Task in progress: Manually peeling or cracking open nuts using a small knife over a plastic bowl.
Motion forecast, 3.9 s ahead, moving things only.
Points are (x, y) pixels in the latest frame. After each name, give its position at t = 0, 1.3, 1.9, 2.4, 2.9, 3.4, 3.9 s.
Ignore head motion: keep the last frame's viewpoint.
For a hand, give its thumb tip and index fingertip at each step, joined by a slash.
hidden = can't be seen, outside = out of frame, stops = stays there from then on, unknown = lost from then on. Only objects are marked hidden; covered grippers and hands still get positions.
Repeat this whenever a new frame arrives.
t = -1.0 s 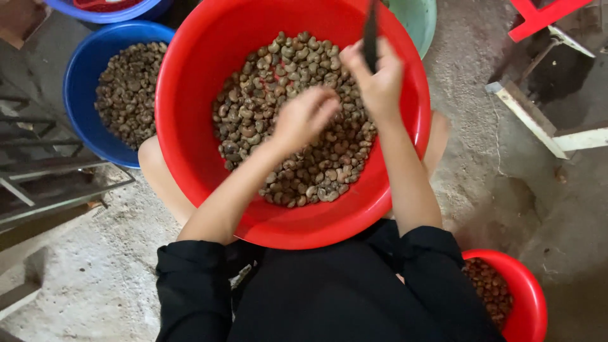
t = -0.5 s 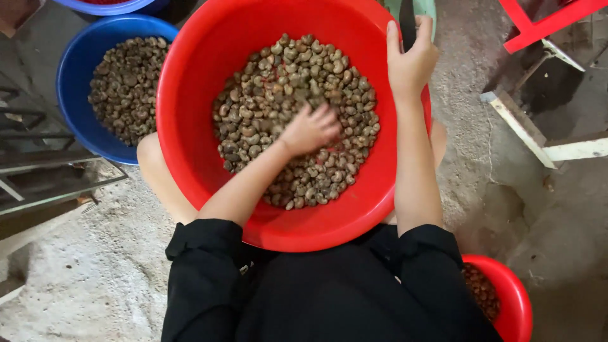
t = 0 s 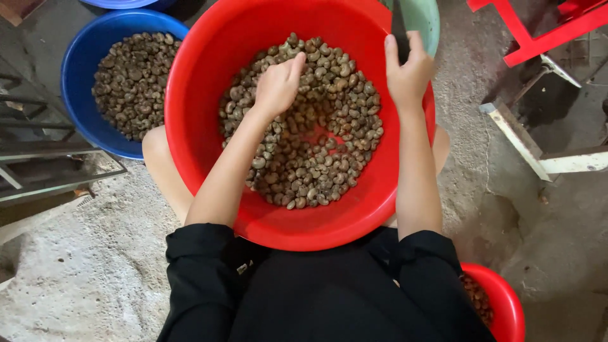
small dark-bladed knife: (400, 34) (337, 61) (340, 55) (337, 61) (339, 59) (338, 60) (345, 57)
pale cashew nut: hidden hidden (323, 68) (315, 59) (312, 61) (315, 65) (326, 71)
left hand: (301, 58)/(303, 71) (293, 116)/(290, 120) (319, 83)/(320, 69) (314, 73)/(313, 66) (308, 76)/(313, 69) (312, 78)/(310, 60) (315, 83)/(318, 64)
right hand: (390, 39)/(396, 43) (327, 70)/(331, 75) (335, 72)/(330, 64) (346, 68)/(347, 68) (350, 65)/(353, 65) (347, 66)/(353, 68) (338, 76)/(337, 77)

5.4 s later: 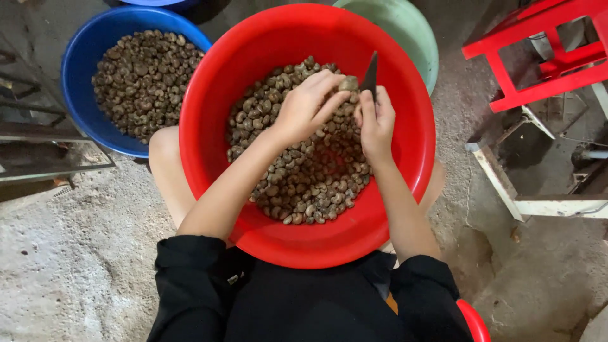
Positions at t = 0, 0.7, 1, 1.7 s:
small dark-bladed knife: (370, 80) (377, 80) (366, 84) (486, 48)
pale cashew nut: (349, 84) (348, 92) (355, 98) hidden
left hand: (345, 94)/(349, 82) (343, 95)/(351, 95) (353, 112)/(352, 101) (338, 135)/(338, 110)
right hand: (370, 92)/(359, 102) (371, 85)/(375, 94) (349, 98)/(353, 95) (453, 47)/(482, 48)

